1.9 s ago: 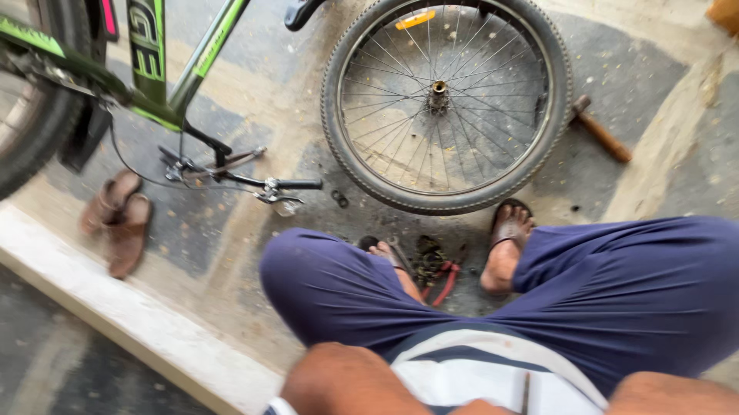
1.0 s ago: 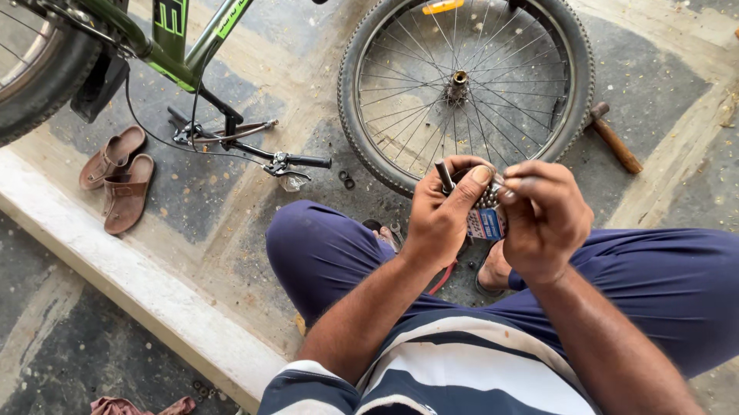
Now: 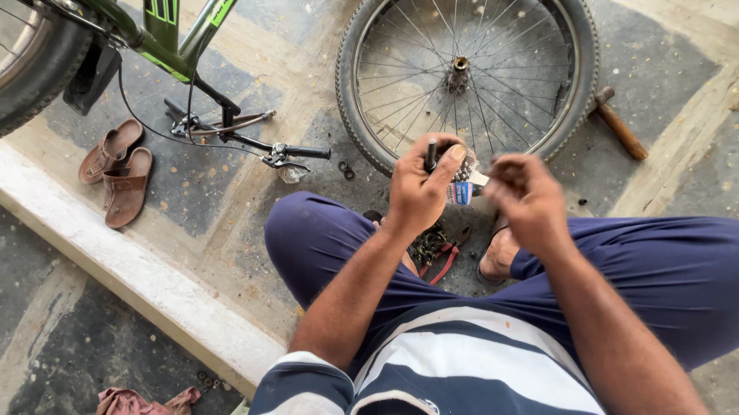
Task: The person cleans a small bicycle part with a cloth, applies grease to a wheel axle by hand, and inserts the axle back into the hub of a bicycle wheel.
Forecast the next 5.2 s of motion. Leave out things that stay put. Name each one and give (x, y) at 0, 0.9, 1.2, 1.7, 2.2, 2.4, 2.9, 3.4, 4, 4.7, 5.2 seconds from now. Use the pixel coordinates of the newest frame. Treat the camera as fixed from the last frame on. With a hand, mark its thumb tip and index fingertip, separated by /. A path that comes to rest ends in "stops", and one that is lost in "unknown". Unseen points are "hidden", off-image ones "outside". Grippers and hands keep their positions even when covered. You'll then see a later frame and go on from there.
dark metal wheel axle: (431, 161) hidden hidden hidden hidden hidden hidden hidden (431, 163) (445, 181) (417, 181)
plastic packet of ball bearings with blue label: (464, 182) (465, 175) (469, 171) (464, 174) (459, 170) (461, 167) (463, 165) (463, 163) (460, 156) (477, 180) (555, 154)
left hand: (458, 149)/(463, 147) (483, 176)/(455, 145) (473, 196)/(464, 151) (463, 190)/(464, 151) (458, 182)/(458, 150) (457, 181)/(459, 146) (458, 181)/(462, 146) (456, 179)/(462, 144) (453, 167)/(454, 139) (463, 176)/(480, 154) (441, 170)/(442, 169)
right hand: (487, 182)/(494, 161) (483, 166)/(474, 164) (491, 163)/(482, 159) (499, 161)/(481, 158) (501, 162)/(480, 161) (494, 164)/(479, 162) (481, 170)/(479, 160) (477, 167)/(479, 165) (490, 162)/(483, 156) (499, 178)/(493, 163) (581, 151)/(579, 143)

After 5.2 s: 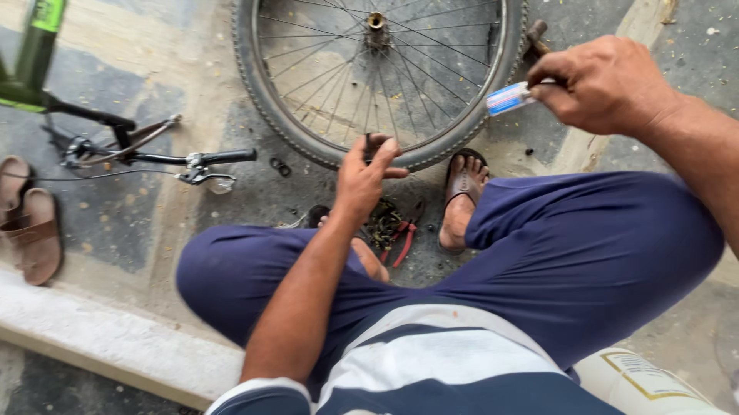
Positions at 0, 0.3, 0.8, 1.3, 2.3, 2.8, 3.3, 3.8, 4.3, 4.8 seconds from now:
dark metal wheel axle: (368, 156) (353, 154) (352, 153) (359, 155) (356, 1) (369, 8) (365, 25) stops
plastic packet of ball bearings with blue label: (510, 98) (527, 121) (512, 126) (508, 134) stops
left hand: (390, 140)/(393, 137) (376, 143)/(377, 138) (377, 145)/(376, 141) (357, 148)/(373, 147) outside (372, 5)/outside (365, 29)/(363, 16) (362, 33)/(362, 20) (363, 33)/(363, 20) (366, 28)/(362, 17)
right hand: (538, 89)/(535, 79) (546, 116)/(547, 123) (516, 120)/(518, 119) (548, 116)/(526, 117) (418, 56)/(415, 52) (415, 50)/(406, 49) (382, 44)/(375, 40) (382, 45)/(376, 41) (380, 46)/(375, 42) (382, 52)/(376, 48)

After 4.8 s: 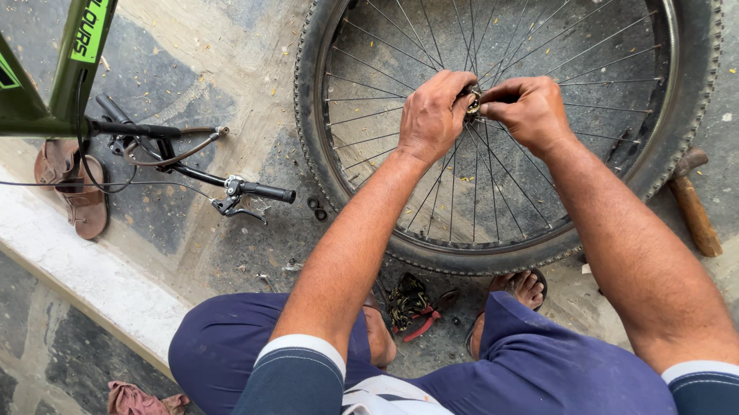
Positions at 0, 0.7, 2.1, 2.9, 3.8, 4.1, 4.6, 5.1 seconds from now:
dark metal wheel axle: (469, 91) (470, 96) hidden (474, 93) (477, 93) (478, 93) (481, 97) (485, 95)
left hand: (472, 94)/(472, 80) (466, 98)/(473, 83) (476, 103)/(487, 97) (473, 93)/(481, 85) (474, 91)/(481, 84) (475, 91)/(481, 84) (476, 95)/(484, 89) (478, 93)/(486, 88)
right hand: (486, 108)/(481, 99) (492, 101)/(482, 92) (499, 90)/(485, 87) (514, 96)/(507, 97) (496, 106)/(487, 100) (495, 123)/(479, 108) (503, 120)/(484, 105) (504, 121)/(480, 105)

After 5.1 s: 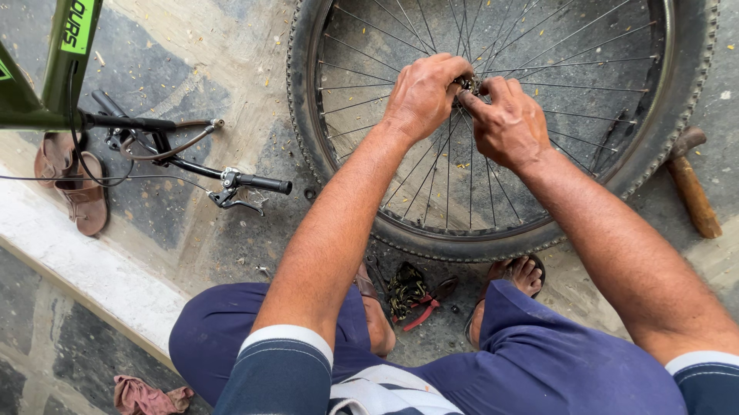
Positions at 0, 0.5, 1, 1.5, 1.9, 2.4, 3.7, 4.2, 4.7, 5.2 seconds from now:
bicycle wheel: (480, 95) (489, 96) (490, 86) (493, 85) (491, 83) (491, 82) (462, 115) (424, 115) (208, 387) (252, 398)
dark metal wheel axle: (464, 83) (470, 84) (476, 75) (463, 69) (460, 69) (465, 61) (328, 202) (256, 173) (119, 253) (11, 332)
left hand: (458, 82)/(465, 76) (467, 85)/(476, 75) (464, 69)/(476, 63) (461, 68)/(450, 66) (455, 65)/(452, 66) (466, 43)/(457, 34) (283, 187)/(292, 176) (195, 166)/(204, 154) (28, 263)/(44, 248) outside
right hand: (486, 110)/(462, 94) (699, 126)/outside (630, 151)/(678, 148) (655, 158)/(721, 147) (656, 160)/(723, 148) (656, 152)/(692, 139) (625, 171)/(621, 167) outside (496, 285)/(558, 338) (453, 315)/(428, 301)

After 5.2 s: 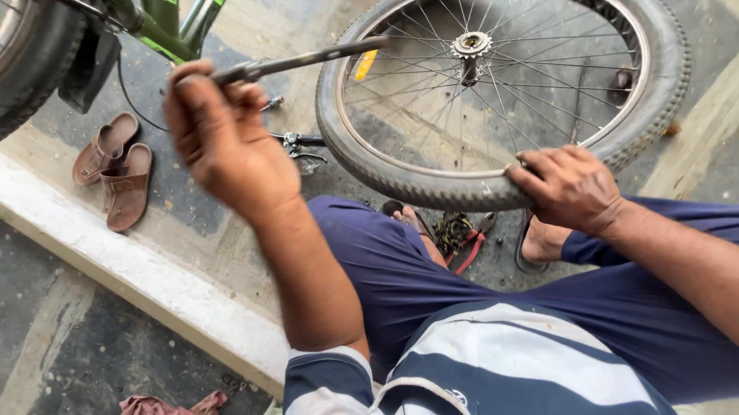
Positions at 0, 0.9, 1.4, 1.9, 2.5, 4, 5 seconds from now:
dark metal wheel axle: (289, 63) (459, 36) (494, 18) (492, 31) (521, 44) (501, 46) (554, 64)
plastic packet of ball bearings with blue label: (617, 156) (617, 156) (617, 156) (617, 156) (606, 159) (515, 128) (522, 126)
left hand: (189, 89)/(206, 75) (396, 39)/(399, 27) (424, 57)/(430, 43) (449, 92)/(466, 87) (461, 96)/(475, 97) (463, 94)/(481, 97) (497, 99)/(495, 96)
right hand: (527, 191)/(510, 168) (532, 185)/(518, 176) (524, 189)/(509, 178) (593, 116)/(601, 95) (620, 159)/(632, 151) (529, 134)/(537, 115) (514, 137)/(512, 125)

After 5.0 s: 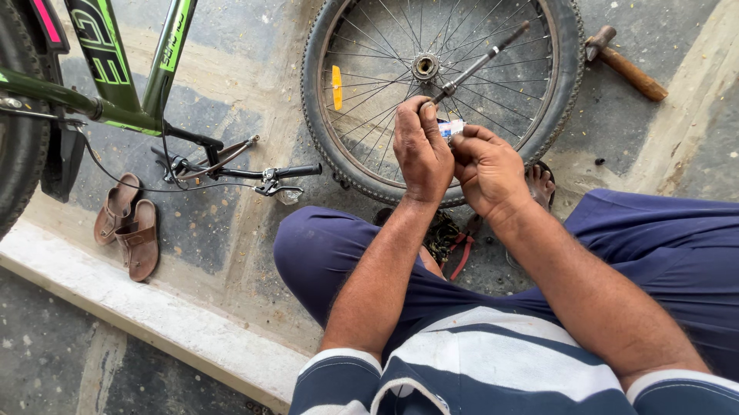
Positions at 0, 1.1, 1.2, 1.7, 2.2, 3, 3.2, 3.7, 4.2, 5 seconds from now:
right hand: (461, 138)/(459, 126) (450, 140)/(449, 133) stops

